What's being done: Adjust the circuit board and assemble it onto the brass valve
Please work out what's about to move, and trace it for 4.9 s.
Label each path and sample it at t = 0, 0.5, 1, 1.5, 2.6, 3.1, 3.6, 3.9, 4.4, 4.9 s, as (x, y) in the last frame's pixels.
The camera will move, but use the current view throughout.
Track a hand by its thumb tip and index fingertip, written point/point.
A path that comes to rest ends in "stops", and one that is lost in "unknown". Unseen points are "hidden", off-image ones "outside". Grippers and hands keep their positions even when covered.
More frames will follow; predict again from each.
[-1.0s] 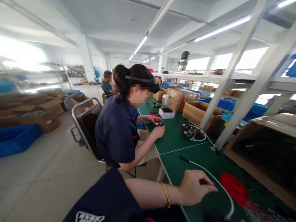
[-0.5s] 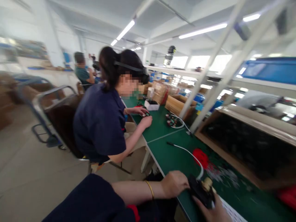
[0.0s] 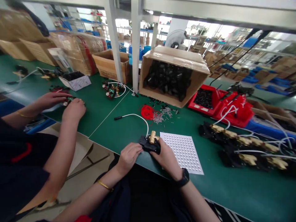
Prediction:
brass valve with closed black housing and white cable: (151, 142) (151, 140) (154, 138) (220, 137) (232, 141) stops
valve housing with green circuit board: (110, 93) (110, 93) (110, 93) (110, 93) (110, 93) (102, 85) (122, 111) (155, 135) (154, 137) (156, 162)
metal tweezers: hidden hidden hidden hidden hidden hidden (194, 143) (168, 132) (168, 136) (188, 156)
left hand: (141, 151)/(144, 151) (145, 146)/(142, 149) (150, 116)/(151, 118) (238, 116)/(233, 105) (119, 103)/(113, 101) (112, 85)/(101, 82) (129, 111)/(126, 99) (155, 135)/(156, 126) (160, 141)/(156, 128) (158, 169)/(164, 158)
right hand: (154, 151)/(154, 140) (153, 152)/(155, 138) (150, 150)/(154, 137) (205, 148)/(217, 135) unknown

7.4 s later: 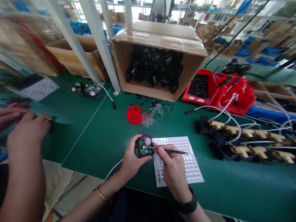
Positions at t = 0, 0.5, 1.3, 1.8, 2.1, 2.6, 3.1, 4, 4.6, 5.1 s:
valve housing with green circuit board: (145, 146) (145, 147) (145, 145) (146, 148) (144, 150) (147, 157) (146, 159) (146, 156) stops
metal tweezers: (168, 150) (168, 151) (167, 149) (158, 144) (159, 144) (160, 145) (152, 143) (145, 139) (141, 137) (157, 115)
left hand: (151, 157)/(141, 136) (151, 156)/(141, 137) (149, 153)/(144, 142) (143, 155)/(140, 134) (139, 152)/(141, 135) (142, 158)/(148, 144) (141, 152)/(149, 146) (139, 156)/(148, 142) (142, 152)/(149, 142) (146, 144)/(145, 145)
right hand: (159, 148)/(161, 148) (159, 149)/(161, 149) (157, 148)/(159, 147) (152, 147)/(151, 135) unknown

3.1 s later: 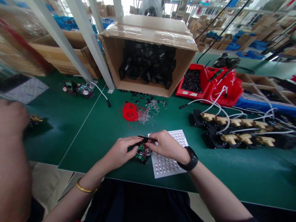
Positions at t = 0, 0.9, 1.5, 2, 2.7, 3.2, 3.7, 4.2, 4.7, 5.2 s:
valve housing with green circuit board: (143, 153) (143, 150) (143, 151) (142, 150) (136, 140) (139, 145) (139, 146) stops
metal tweezers: (148, 138) (141, 134) (137, 133) (151, 111) (167, 88) (192, 141) (152, 143) (165, 153) (159, 155) (158, 154)
black plastic cover: hidden hidden hidden hidden (157, 92) (173, 146) stops
left hand: (137, 147)/(145, 141) (136, 151)/(144, 137) (139, 147)/(145, 137) (142, 139)/(141, 140) (132, 133)/(135, 133) (134, 138)/(136, 138) (136, 150)/(137, 136) (142, 154)/(134, 137) stops
right hand: (148, 144)/(151, 148) (146, 140)/(150, 141) (140, 140)/(148, 139) (151, 114)/(150, 116) (162, 91)/(162, 96) (180, 143)/(180, 138) (142, 150)/(143, 137) (165, 149)/(156, 149) (147, 154)/(147, 152) (145, 151)/(144, 153)

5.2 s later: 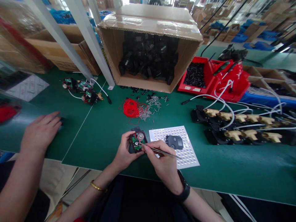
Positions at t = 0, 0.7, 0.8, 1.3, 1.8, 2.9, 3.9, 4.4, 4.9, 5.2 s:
valve housing with green circuit board: (137, 141) (138, 138) (139, 137) (140, 138) (158, 145) (149, 143) (141, 136) (145, 141) (150, 142) (147, 138)
metal tweezers: (160, 150) (219, 137) (212, 136) (189, 135) hidden hidden (157, 134) (163, 143) (185, 146) (203, 148)
black plastic cover: (174, 142) (174, 142) (175, 142) (174, 140) (168, 140) (154, 141) (144, 134) (150, 138) (165, 137) (174, 136)
left hand: (144, 151)/(134, 133) (143, 148)/(134, 129) (144, 146)/(135, 129) (146, 146)/(137, 129) (159, 155)/(158, 134) (158, 151)/(153, 130) (138, 125)/(141, 120) (152, 152)/(145, 128) (153, 157)/(148, 133) (151, 148)/(145, 130)
right hand: (146, 147)/(145, 149) (201, 136)/(193, 135) (179, 147)/(180, 133) (178, 137)/(183, 126) (173, 133)/(165, 131) (156, 142)/(156, 132) (144, 140)/(144, 133) (150, 146)/(155, 126) unknown

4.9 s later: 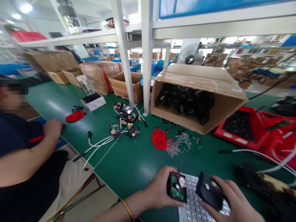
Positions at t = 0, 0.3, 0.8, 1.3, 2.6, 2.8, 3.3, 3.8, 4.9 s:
valve housing with green circuit board: (177, 187) (174, 181) (172, 182) (172, 183) (171, 182) (171, 183) (171, 182) (171, 184) (181, 190)
metal tweezers: (229, 217) outside (209, 214) (211, 221) (216, 206) (209, 208) (211, 211) outside (213, 184)
black plastic cover: (197, 189) (210, 193) (210, 193) (210, 193) (210, 193) (210, 193) (210, 193) (210, 193) (204, 193)
left hand: (181, 212)/(176, 175) (178, 196)/(173, 170) (179, 201)/(170, 171) (179, 201)/(170, 171) (177, 201)/(168, 170) (178, 200)/(167, 169) (179, 201)/(168, 170) (177, 202)/(169, 171) (186, 209)/(180, 175)

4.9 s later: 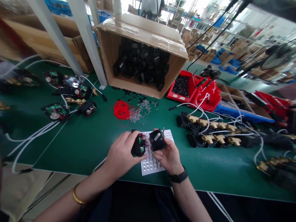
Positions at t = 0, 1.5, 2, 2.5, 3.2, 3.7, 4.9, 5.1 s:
valve housing with green circuit board: (140, 145) (132, 140) (138, 146) (136, 145) (131, 139) (132, 140) (138, 135) (138, 135)
metal tweezers: (163, 132) (148, 140) hidden hidden (160, 146) (155, 146) (152, 160) (155, 155)
black plastic cover: (157, 140) (137, 138) (143, 143) (164, 134) (165, 129) stops
left hand: (144, 156)/(139, 134) (137, 148)/(132, 130) (139, 149)/(138, 139) (138, 154)/(136, 139) (137, 149)/(130, 131) (137, 150)/(131, 131) (141, 142)/(138, 128) (141, 143)/(138, 127)
right hand: (163, 139)/(155, 132) (137, 145)/(139, 138) unknown

